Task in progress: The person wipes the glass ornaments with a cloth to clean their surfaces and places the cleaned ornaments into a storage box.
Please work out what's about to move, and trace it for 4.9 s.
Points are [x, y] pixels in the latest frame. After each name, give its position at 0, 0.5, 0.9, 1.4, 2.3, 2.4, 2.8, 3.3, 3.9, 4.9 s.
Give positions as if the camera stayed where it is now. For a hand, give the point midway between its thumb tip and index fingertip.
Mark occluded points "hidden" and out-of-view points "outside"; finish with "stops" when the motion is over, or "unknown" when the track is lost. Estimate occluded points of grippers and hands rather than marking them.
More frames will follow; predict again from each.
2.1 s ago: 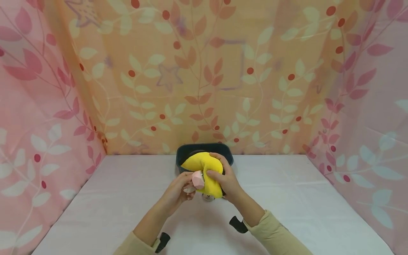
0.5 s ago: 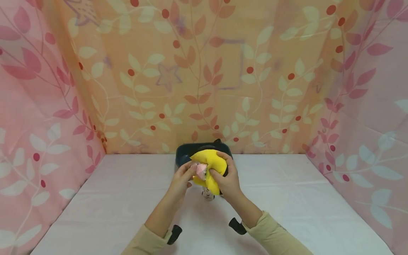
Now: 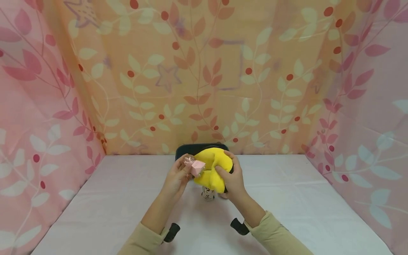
yellow cleaning cloth: [214, 168] [223, 168] [227, 169] [230, 171] [235, 173] [236, 174] [235, 174] [236, 173] [238, 171] [240, 171]
snow globe with pink base: [194, 166] [187, 158] [184, 157] [186, 157] [190, 161] stops
left hand: [189, 159] [183, 154] [181, 152] [186, 153] [189, 159] [189, 158] [185, 157] [180, 158] [186, 174] [204, 194]
right hand: [219, 160] [230, 159] [234, 160] [237, 162] [242, 164] [242, 164] [242, 164] [243, 163] [246, 161] [249, 161]

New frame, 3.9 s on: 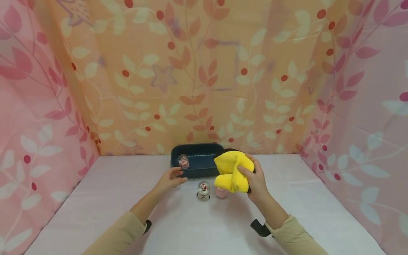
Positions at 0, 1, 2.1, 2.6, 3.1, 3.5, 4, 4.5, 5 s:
yellow cleaning cloth: [234, 171] [236, 171] [235, 171] [235, 171] [235, 171] [234, 171] [231, 170] [226, 168] [219, 173]
snow globe with white base: [203, 191] [203, 191] [203, 191] [201, 189] [198, 185] [193, 182] [194, 175] [201, 174] [204, 178]
left hand: [182, 175] [199, 194] [203, 193] [203, 192] [199, 187] [195, 184] [197, 176] [205, 177] [207, 182]

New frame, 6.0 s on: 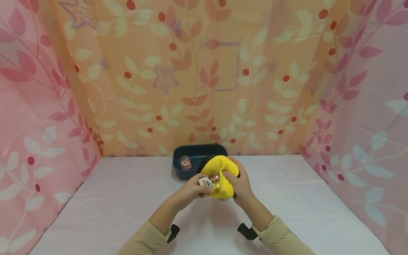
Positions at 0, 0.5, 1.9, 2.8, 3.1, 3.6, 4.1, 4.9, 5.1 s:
left hand: [210, 186] [209, 180] [206, 177] [209, 178] [211, 177] [212, 176] [207, 175] [210, 179] [209, 175]
right hand: [224, 165] [231, 161] [227, 166] [217, 170] [221, 172] [223, 169] [229, 166] [221, 171] [221, 170]

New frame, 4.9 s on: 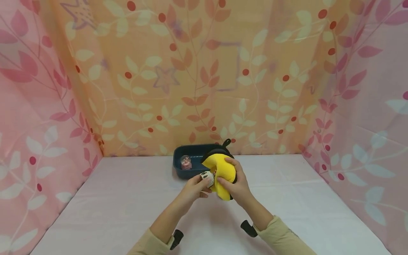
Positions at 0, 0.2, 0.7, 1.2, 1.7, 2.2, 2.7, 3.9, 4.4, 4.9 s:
snow globe with white base: [208, 177] [209, 176] [210, 178] [207, 175] [209, 178] [209, 173] [210, 171] [193, 175] [203, 174] [204, 173]
left hand: [210, 178] [209, 175] [207, 177] [203, 177] [211, 180] [209, 175] [207, 172] [200, 176] [201, 177] [204, 173]
right hand: [221, 170] [221, 169] [226, 167] [229, 165] [222, 170] [224, 164] [227, 162] [230, 163] [227, 164] [216, 168]

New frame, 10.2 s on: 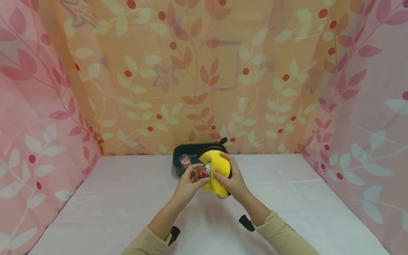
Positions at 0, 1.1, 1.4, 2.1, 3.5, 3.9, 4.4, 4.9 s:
right hand: [216, 165] [224, 163] [228, 161] [217, 168] [215, 168] [215, 166] [214, 168] [218, 164]

